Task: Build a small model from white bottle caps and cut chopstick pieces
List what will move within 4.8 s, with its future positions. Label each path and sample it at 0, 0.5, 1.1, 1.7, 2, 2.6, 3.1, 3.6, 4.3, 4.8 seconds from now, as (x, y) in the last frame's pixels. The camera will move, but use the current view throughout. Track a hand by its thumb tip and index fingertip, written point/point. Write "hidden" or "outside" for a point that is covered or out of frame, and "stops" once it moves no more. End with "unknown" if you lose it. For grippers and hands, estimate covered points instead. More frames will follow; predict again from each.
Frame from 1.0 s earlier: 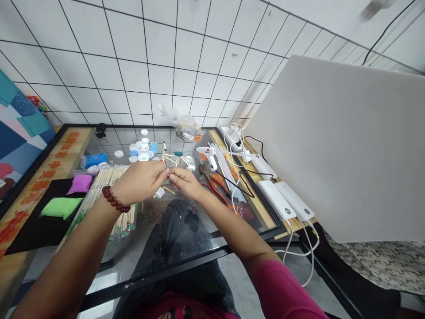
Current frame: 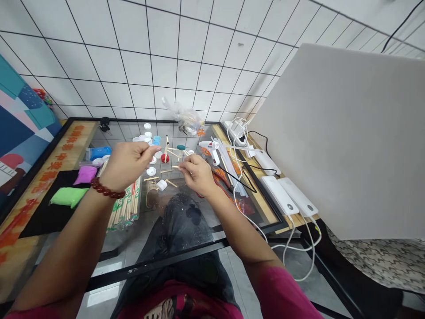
white bottle cap wheel with attached stick: (162, 184) (162, 184) (163, 184) (162, 182) (164, 183) (164, 182) (165, 184) (163, 182) (157, 172) (148, 169)
short cut chopstick piece: (177, 167) (179, 191) (179, 195) stops
white hot glue gun: (211, 146) (211, 146) (211, 146) (211, 146) (211, 146) (211, 146) (211, 147) (210, 150) (206, 156) (188, 170)
right hand: (180, 169)/(178, 170) (184, 191)/(184, 192) (175, 189)/(178, 184) (176, 182)/(177, 183) (177, 182)/(178, 180) (212, 167)/(215, 168) (206, 154)/(213, 152) (206, 158)/(207, 154) (200, 163)/(199, 161) (187, 177)/(188, 175)

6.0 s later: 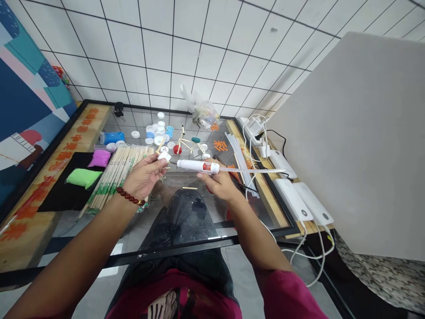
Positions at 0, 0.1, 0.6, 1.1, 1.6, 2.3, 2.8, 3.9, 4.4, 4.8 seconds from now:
white hot glue gun: (198, 167) (198, 166) (197, 167) (197, 168) (196, 170) (198, 167) (199, 167) (215, 156) (236, 139) (226, 143)
right hand: (197, 173)/(198, 173) (197, 173)/(198, 173) (197, 173)/(201, 174) (197, 174)/(200, 174) (196, 175)/(198, 173) (197, 174)/(199, 171) (198, 173)/(199, 170) (214, 164)/(215, 160) (228, 145)/(228, 141) (221, 149)/(222, 144)

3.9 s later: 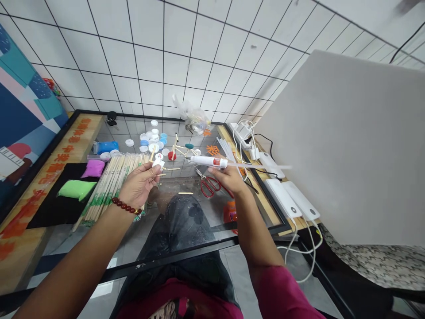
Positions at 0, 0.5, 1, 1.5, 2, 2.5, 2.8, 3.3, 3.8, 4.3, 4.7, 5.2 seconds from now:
white bottle cap wheel with attached stick: (158, 164) (160, 163) (159, 163) (159, 164) (163, 166) (168, 171) (171, 174) stops
short cut chopstick piece: (185, 193) (185, 193) (185, 193) (185, 193) (185, 192) (186, 178) (185, 181) (181, 178) (180, 180) stops
white hot glue gun: (209, 161) (227, 144) (218, 148) stops
left hand: (161, 167)/(155, 164) (163, 167)/(157, 164) (162, 168)/(157, 164) (162, 169)/(156, 165) (165, 170)/(160, 168) (170, 174)/(167, 171) (173, 178)/(170, 173) stops
right hand: (208, 169)/(209, 165) (221, 150)/(220, 146) (215, 153)/(215, 149) (220, 163)/(226, 158) (189, 194)/(187, 189) (191, 179)/(186, 179) (188, 179)/(183, 180) (187, 179)/(183, 179) stops

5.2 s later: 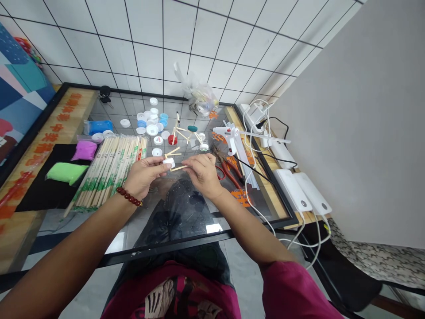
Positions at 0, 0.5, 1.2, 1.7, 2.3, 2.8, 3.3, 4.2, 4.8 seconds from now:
short cut chopstick piece: (178, 168) (178, 169) (177, 172) (177, 172) (176, 173) (176, 174) (176, 174) (177, 179) (178, 178)
left hand: (175, 166)/(168, 160) (175, 167)/(167, 160) (175, 169)/(167, 168) (175, 168)/(166, 167) (175, 169)/(166, 166) (176, 171)/(167, 167) (176, 171)/(167, 166) stops
right hand: (184, 167)/(181, 164) (184, 167)/(182, 167) (182, 171)/(182, 172) (183, 170)/(181, 172) (182, 170)/(180, 172) (180, 171)/(180, 171) (180, 172)/(180, 173) (179, 163)/(178, 160) (178, 163)/(177, 162)

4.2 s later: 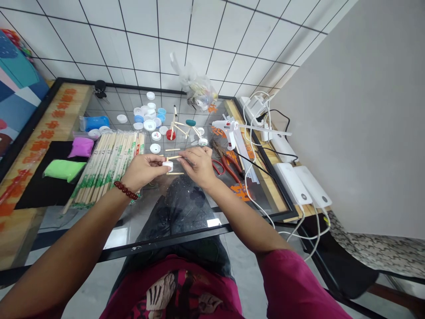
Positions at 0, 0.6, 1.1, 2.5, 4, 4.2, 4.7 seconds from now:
white bottle cap wheel with attached stick: (168, 166) (169, 166) (168, 164) (167, 162) (162, 150) (163, 150) (166, 152)
short cut chopstick piece: (175, 174) (177, 173) (177, 172) (176, 170) (201, 153) (205, 157) (200, 156)
left hand: (173, 169)/(168, 162) (174, 170)/(168, 162) (175, 168)/(169, 162) (174, 167)/(162, 160) (166, 153)/(158, 151) (165, 153)/(159, 151) (169, 154)/(164, 152)
right hand: (178, 158)/(176, 156) (177, 158)/(176, 157) (182, 158)/(180, 151) (178, 178)/(178, 168) (205, 158)/(202, 158) (212, 163)/(209, 164) (196, 157)/(196, 153)

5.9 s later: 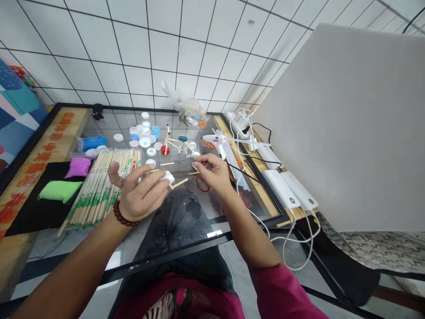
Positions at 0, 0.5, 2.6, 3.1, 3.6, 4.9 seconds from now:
white bottle cap wheel with attached stick: (168, 178) (169, 180) hidden (151, 163) (151, 163) (153, 166)
white hot glue gun: hidden (215, 141) (192, 170) (192, 170) (194, 169) (211, 135)
right hand: (196, 163)/(194, 163) (212, 151)/(219, 150) (194, 178)/(195, 176) (194, 178)/(196, 174) (193, 178)/(196, 173) (207, 142)/(208, 137)

